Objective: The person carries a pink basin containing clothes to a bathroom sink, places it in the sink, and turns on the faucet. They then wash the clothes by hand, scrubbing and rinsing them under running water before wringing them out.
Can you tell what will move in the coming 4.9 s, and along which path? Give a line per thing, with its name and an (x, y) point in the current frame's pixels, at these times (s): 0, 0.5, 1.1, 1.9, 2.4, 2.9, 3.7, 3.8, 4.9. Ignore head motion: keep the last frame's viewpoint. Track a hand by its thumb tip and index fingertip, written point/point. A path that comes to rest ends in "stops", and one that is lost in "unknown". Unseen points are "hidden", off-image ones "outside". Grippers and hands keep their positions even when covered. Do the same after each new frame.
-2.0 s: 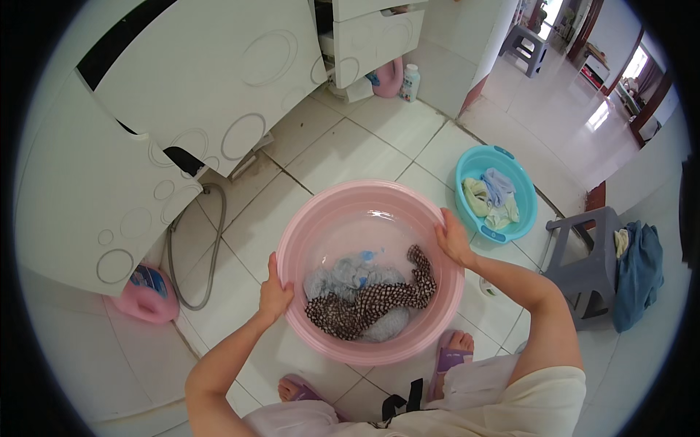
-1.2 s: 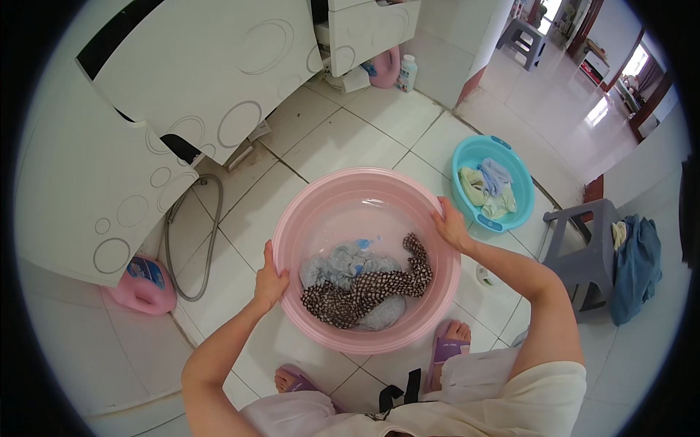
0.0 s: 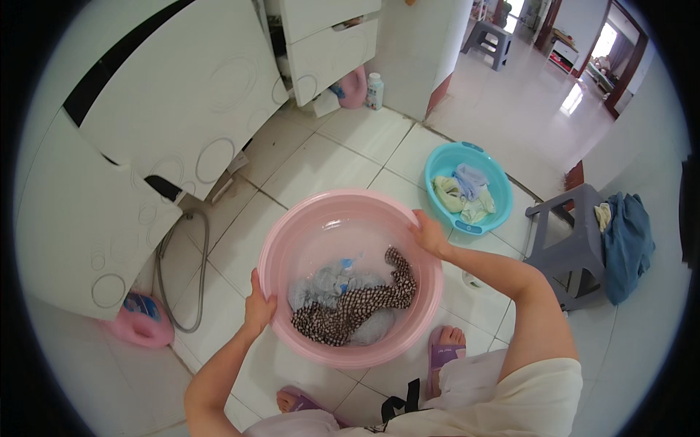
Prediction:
left hand: (273, 294)/(251, 267) (271, 295)/(250, 268) (271, 296)/(250, 270) (272, 299)/(251, 273) (273, 299)/(250, 274) (271, 299)/(251, 274) (275, 300)/(252, 275) (275, 300)/(252, 275) (275, 299)/(254, 285)

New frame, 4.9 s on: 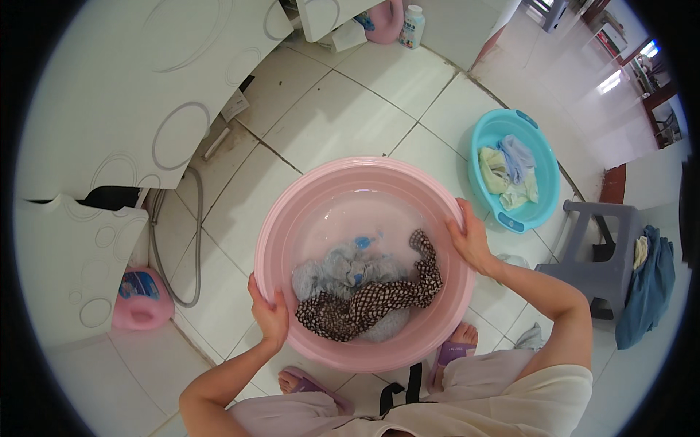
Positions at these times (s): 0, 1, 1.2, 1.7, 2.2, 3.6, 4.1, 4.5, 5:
pink plastic basin: (364, 263) (362, 264) (368, 270) (436, 431) hidden hidden hidden hidden hidden
left hand: (276, 289)/(252, 272) (278, 297)/(259, 289) (279, 295)/(263, 289) (226, 434)/(214, 428) unknown
right hand: (452, 219)/(456, 201) (446, 227)/(455, 222) (455, 231)/(462, 229) (592, 327)/(589, 318) unknown

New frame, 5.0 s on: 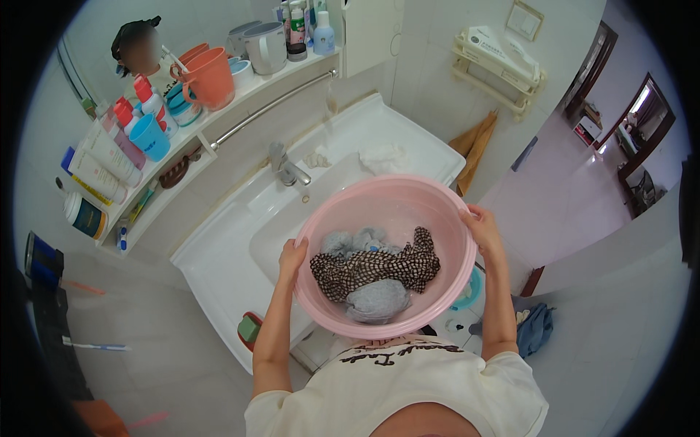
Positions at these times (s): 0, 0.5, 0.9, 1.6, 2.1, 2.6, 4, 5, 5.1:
pink plastic basin: (386, 256) (384, 254) (376, 250) (366, 243) (362, 240) (357, 237) (348, 229) (343, 216) (343, 215)
brown checkered garment: (375, 267) (375, 267) (375, 267) (375, 267) (375, 267) (375, 267) (336, 217) (289, 226) (284, 222)
grey garment with blue patches: (373, 293) (373, 293) (373, 293) (373, 293) (373, 293) (373, 293) (340, 225) hidden hidden
left hand: (304, 238)/(298, 242) (304, 239)/(294, 239) (305, 240)/(293, 239) (320, 241)/(291, 233) (322, 245)/(298, 227) (348, 230)/(326, 213) (354, 247)/(356, 250) (351, 234)/(355, 238) (352, 232)/(356, 237)
right hand: (460, 211)/(460, 208) (457, 215)/(458, 207) (451, 212)/(451, 204) (438, 208)/(438, 199) (427, 203)/(433, 192) (416, 213)/(428, 195) (398, 190)/(412, 180) (367, 144)/(374, 137) (368, 143)/(373, 137)

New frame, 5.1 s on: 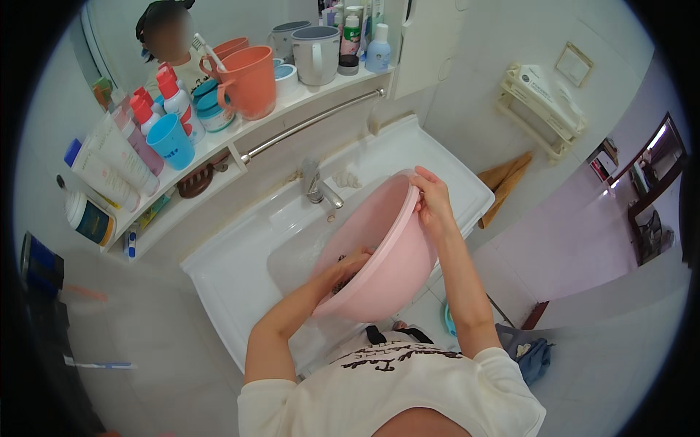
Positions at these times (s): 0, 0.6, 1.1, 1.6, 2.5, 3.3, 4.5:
pink plastic basin: (377, 248) (375, 259) (373, 266) (374, 254) (391, 220) (394, 222) (354, 254)
brown checkered garment: (343, 279) (372, 275) (373, 280) (376, 273) (370, 250) stops
grey garment with blue patches: hidden (373, 261) (372, 264) (373, 254) hidden hidden (340, 259)
left hand: (379, 262)/(382, 267) (382, 275)/(380, 276) (383, 283)/(382, 275) (387, 268)/(386, 263) (400, 231)/(403, 231) (403, 232)/(405, 229) (371, 285)/(375, 261)
right hand: (414, 177)/(417, 169) (439, 203)/(435, 206) (446, 216)/(440, 217) (432, 193)/(432, 191) (367, 161)/(368, 159) (388, 156)/(388, 152) (398, 203)/(398, 200)

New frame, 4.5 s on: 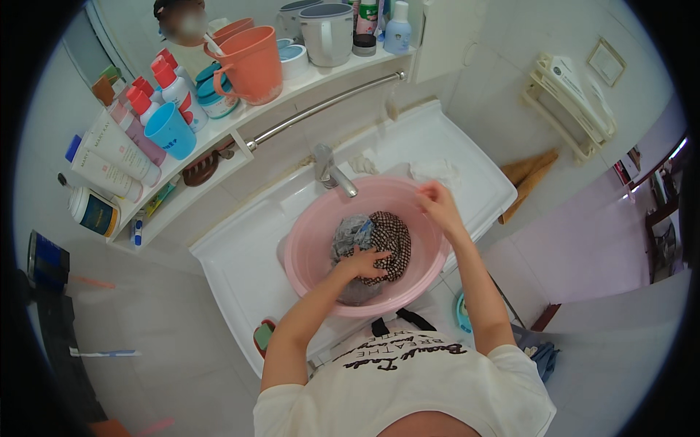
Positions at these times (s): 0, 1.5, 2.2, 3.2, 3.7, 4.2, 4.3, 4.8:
brown checkered garment: (388, 245) (370, 226) (377, 221) (376, 228) (359, 222) (361, 223) (367, 219) (384, 216)
grey garment with blue patches: (353, 249) (362, 266) stops
left hand: (383, 278)/(390, 253) (358, 204)/(355, 208) (357, 213)/(357, 219) (366, 208)/(360, 219) (332, 208)/(344, 210) (333, 224)/(328, 221) (337, 226)/(327, 217) (373, 238)/(364, 228)
right hand: (417, 196)/(417, 192) (372, 202)/(373, 204) (381, 195)/(380, 202) (369, 205)/(363, 210) (365, 210)/(370, 210) (384, 207)/(379, 199) (388, 200)/(382, 193) (377, 178)/(378, 174)

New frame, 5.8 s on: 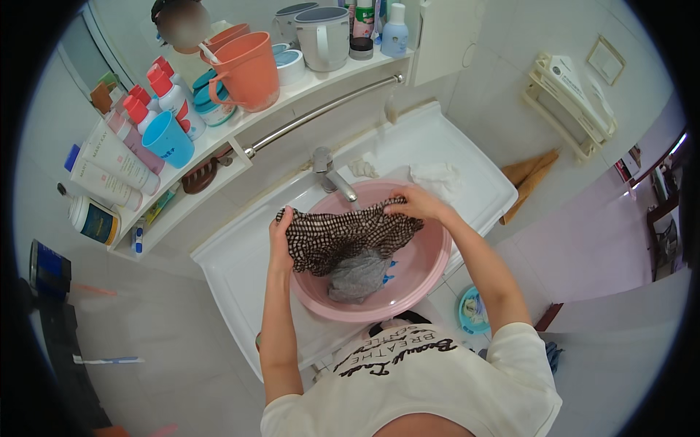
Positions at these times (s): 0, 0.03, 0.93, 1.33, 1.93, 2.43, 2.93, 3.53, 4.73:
brown checkered garment: (348, 233) (349, 232) (369, 228) (370, 230) (362, 235) (358, 240) (362, 236) (357, 228) (369, 221)
left hand: (290, 205)/(297, 215) (291, 206)/(298, 214) (385, 232)/(360, 224) (381, 233)/(367, 229) (377, 220)/(365, 211) (364, 216)/(360, 223) (373, 215)/(363, 213) (330, 224)/(337, 213) (349, 215)/(348, 212)
right hand: (387, 211)/(390, 202) (387, 207)/(391, 199) (386, 183)/(381, 191) (387, 181)/(384, 188) (367, 205)/(365, 206) (366, 203)/(358, 211) (378, 196)/(368, 200) (377, 222)/(375, 232) (386, 209)/(360, 214)

